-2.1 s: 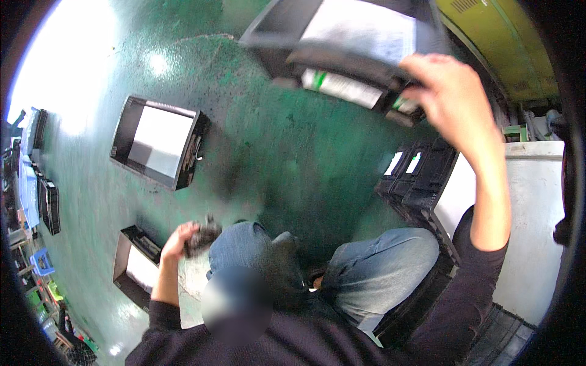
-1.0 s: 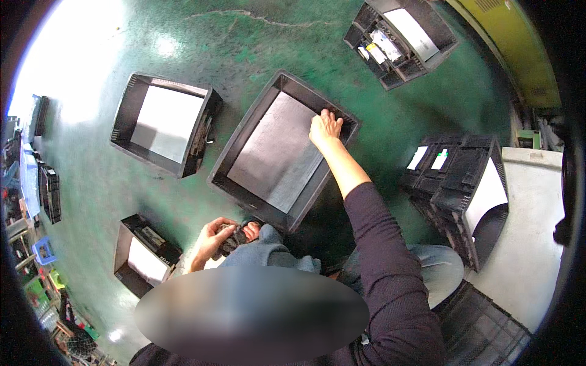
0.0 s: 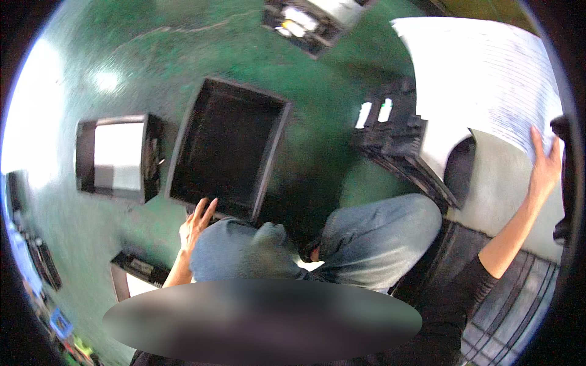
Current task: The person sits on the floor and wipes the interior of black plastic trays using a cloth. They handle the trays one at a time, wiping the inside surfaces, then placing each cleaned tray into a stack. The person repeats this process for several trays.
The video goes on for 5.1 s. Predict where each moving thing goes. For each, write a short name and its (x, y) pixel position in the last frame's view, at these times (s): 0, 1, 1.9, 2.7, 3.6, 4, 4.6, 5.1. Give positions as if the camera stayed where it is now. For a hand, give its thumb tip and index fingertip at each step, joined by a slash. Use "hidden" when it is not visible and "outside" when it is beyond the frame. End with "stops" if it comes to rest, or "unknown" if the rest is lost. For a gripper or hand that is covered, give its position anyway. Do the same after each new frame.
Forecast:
black plastic tray: (229, 151) (236, 123) (297, 120) (301, 105) (280, 111) (274, 115) (281, 126) (280, 126)
white paper sheet: (481, 78) (446, 127) stops
grey-brown cloth: (191, 225) (121, 161) (131, 230) (111, 164) (159, 108) (270, 113) (292, 95) (299, 99)
left hand: (216, 224)/(213, 199) (117, 133)/(123, 94) (128, 228)/(123, 239) (85, 173)/(87, 161) (111, 55)/(94, 15) (226, 105)/(213, 84) (218, 106)/(209, 91) (221, 106)/(210, 90)
right hand: (529, 127)/(548, 128) (286, 113)/(293, 103) (336, 132)/(326, 135) (346, 111)/(335, 114) (286, 162)/(288, 151) (316, 129)/(317, 116) (298, 98)/(302, 94) (312, 100)/(312, 98)

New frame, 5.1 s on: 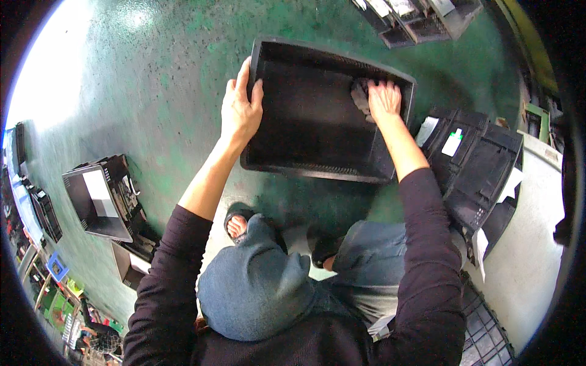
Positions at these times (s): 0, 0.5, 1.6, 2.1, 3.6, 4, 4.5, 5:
black plastic tray: (325, 110) (325, 107) (330, 112) (328, 109) (337, 116) stops
grey-brown cloth: (363, 96) hidden (272, 160) (266, 152) (283, 83) (292, 50) (314, 55) (384, 133)
left hand: (260, 84)/(248, 59) (262, 81)/(249, 57) (260, 78)/(250, 57) (265, 77)/(254, 56) (267, 79)/(267, 64) (271, 81)/(266, 64) (274, 78)/(265, 57) (276, 78)/(267, 61)
right hand: (373, 95)/(373, 91) (279, 140)/(273, 133) (280, 146)/(276, 144) (269, 149)/(272, 145) (289, 67)/(287, 76) (297, 46)/(300, 41) (304, 83)/(300, 73) (372, 146)/(372, 140)

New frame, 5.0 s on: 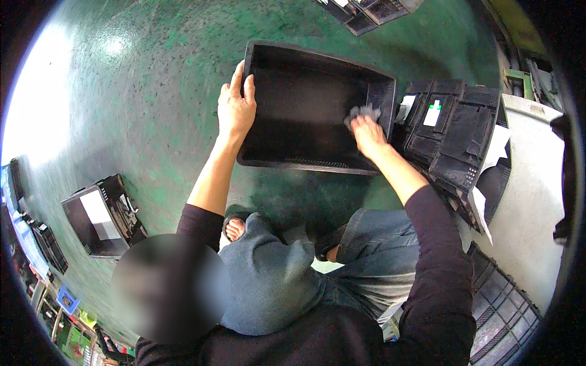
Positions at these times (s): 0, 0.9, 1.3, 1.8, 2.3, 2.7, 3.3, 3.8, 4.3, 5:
white paper sheet: (495, 149) (495, 149) (495, 149) (495, 149) (495, 149) (495, 149) (495, 149) (517, 180) (348, 101) (309, 105)
grey-brown cloth: (363, 116) (270, 130) (372, 103) (354, 147) (354, 84) (269, 69) (299, 143) (230, 156) (186, 196) (199, 234)
left hand: (250, 79)/(241, 66) (258, 78)/(248, 61) (258, 77)/(247, 59) (255, 76)/(244, 60) (256, 79)/(249, 64) (252, 79)/(247, 65) (321, 99)/(325, 96) (242, 98)/(254, 97) (175, 152)/(190, 144) (192, 202)/(202, 197)
right hand: (356, 133)/(354, 127) (259, 149)/(266, 142) (379, 119)/(380, 114) (364, 153)/(364, 153) (353, 88)/(362, 88) (264, 79)/(267, 69) (420, 136)/(419, 88) (536, 205)/(535, 201) (302, 96)/(306, 95) (301, 124)/(327, 93)

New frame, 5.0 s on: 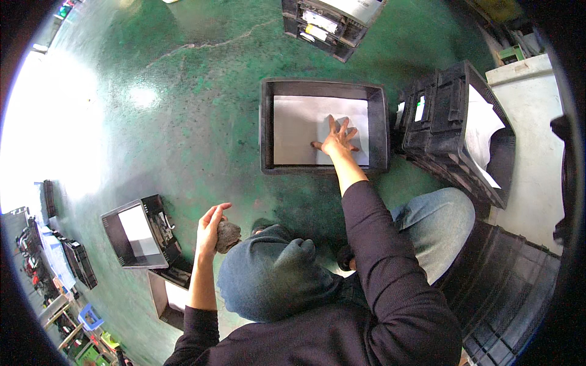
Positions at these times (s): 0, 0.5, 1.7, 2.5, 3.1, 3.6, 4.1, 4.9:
black plastic tray: (324, 126) (327, 127) (115, 253) (120, 248) stops
white paper sheet: (319, 130) (326, 130) (119, 254) (121, 243) (117, 239) stops
grey-brown cloth: (226, 236) (247, 253) (205, 267) (224, 301) (237, 322) (232, 279) (203, 243) (220, 243)
black plastic tray: (337, 15) (337, 15) (337, 15) (337, 15) outside outside (202, 133) (238, 158)
white paper sheet: (353, 7) (353, 7) hidden hidden outside outside (192, 144) (249, 161)
black plastic tray: (170, 295) (170, 295) (164, 305) (164, 303) (183, 323) stops
left hand: (221, 207)/(229, 205) (247, 226)/(256, 230) (194, 261)/(176, 262) (186, 254)/(188, 261) (233, 310)/(235, 311) (229, 262)/(231, 259) (174, 220)/(187, 209) (210, 224)/(202, 220)
right hand: (313, 146)/(332, 117) (380, 142)/(389, 135) (140, 258)/(153, 256) (146, 259)/(155, 248) (293, 21)/(303, 2) outside (225, 122)/(218, 101) (255, 116)/(259, 114)

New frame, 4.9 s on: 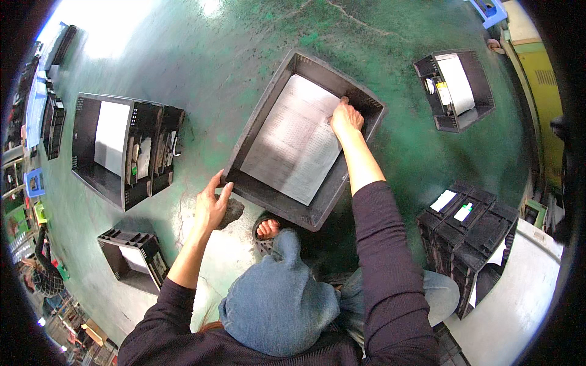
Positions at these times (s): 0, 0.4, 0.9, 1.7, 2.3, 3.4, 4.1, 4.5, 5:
grey-brown cloth: (229, 210) (198, 210) (240, 207) (142, 65) (262, 104) (232, 96) (198, 31) (225, 3) (421, 136)
black plastic tray: (304, 139) (296, 144) (306, 140) (336, 124) (377, 188) (380, 190) (434, 140) (394, 130) (380, 153)
white paper sheet: (295, 139) (398, 96) (505, 268) (492, 270) stops
left hand: (230, 186)/(221, 173) (237, 201)/(224, 170) (282, 220)/(284, 203) outside (266, 54)/(280, 71) outside outside outside (434, 65)/(425, 19)
right hand: (339, 109)/(341, 109) (460, 126)/(474, 100) (495, 312)/(506, 313) (427, 165)/(408, 159) (426, 204)/(407, 193) (434, 206)/(414, 197) (497, 150)/(477, 147) (372, 180)/(383, 174) (411, 184)/(402, 167)

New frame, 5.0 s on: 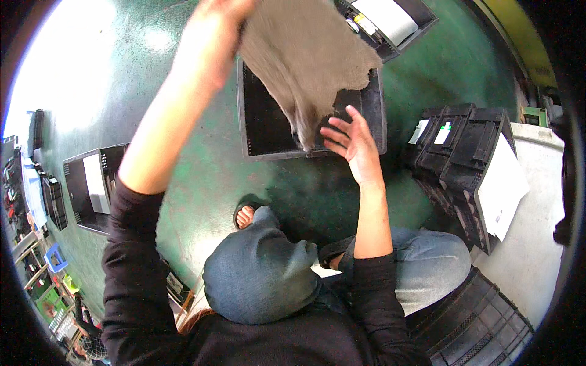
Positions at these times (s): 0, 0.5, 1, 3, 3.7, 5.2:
grey-brown cloth: (302, 64) (277, 101) (272, 83) (350, 136) (276, 85) (254, 64)
black plastic tray: (311, 105) (312, 104) (312, 102) (316, 107) (315, 103) (323, 107)
left hand: outside (254, 87)/(237, 69) (251, 88)/(237, 67) (254, 89)/(242, 69) (250, 82)/(245, 66) (249, 82)/(260, 78)
right hand: (354, 122)/(345, 110) (275, 119)/(261, 105) (264, 85)/(265, 85) (361, 133)/(364, 135) (271, 90)/(271, 85) (249, 71)/(255, 69)

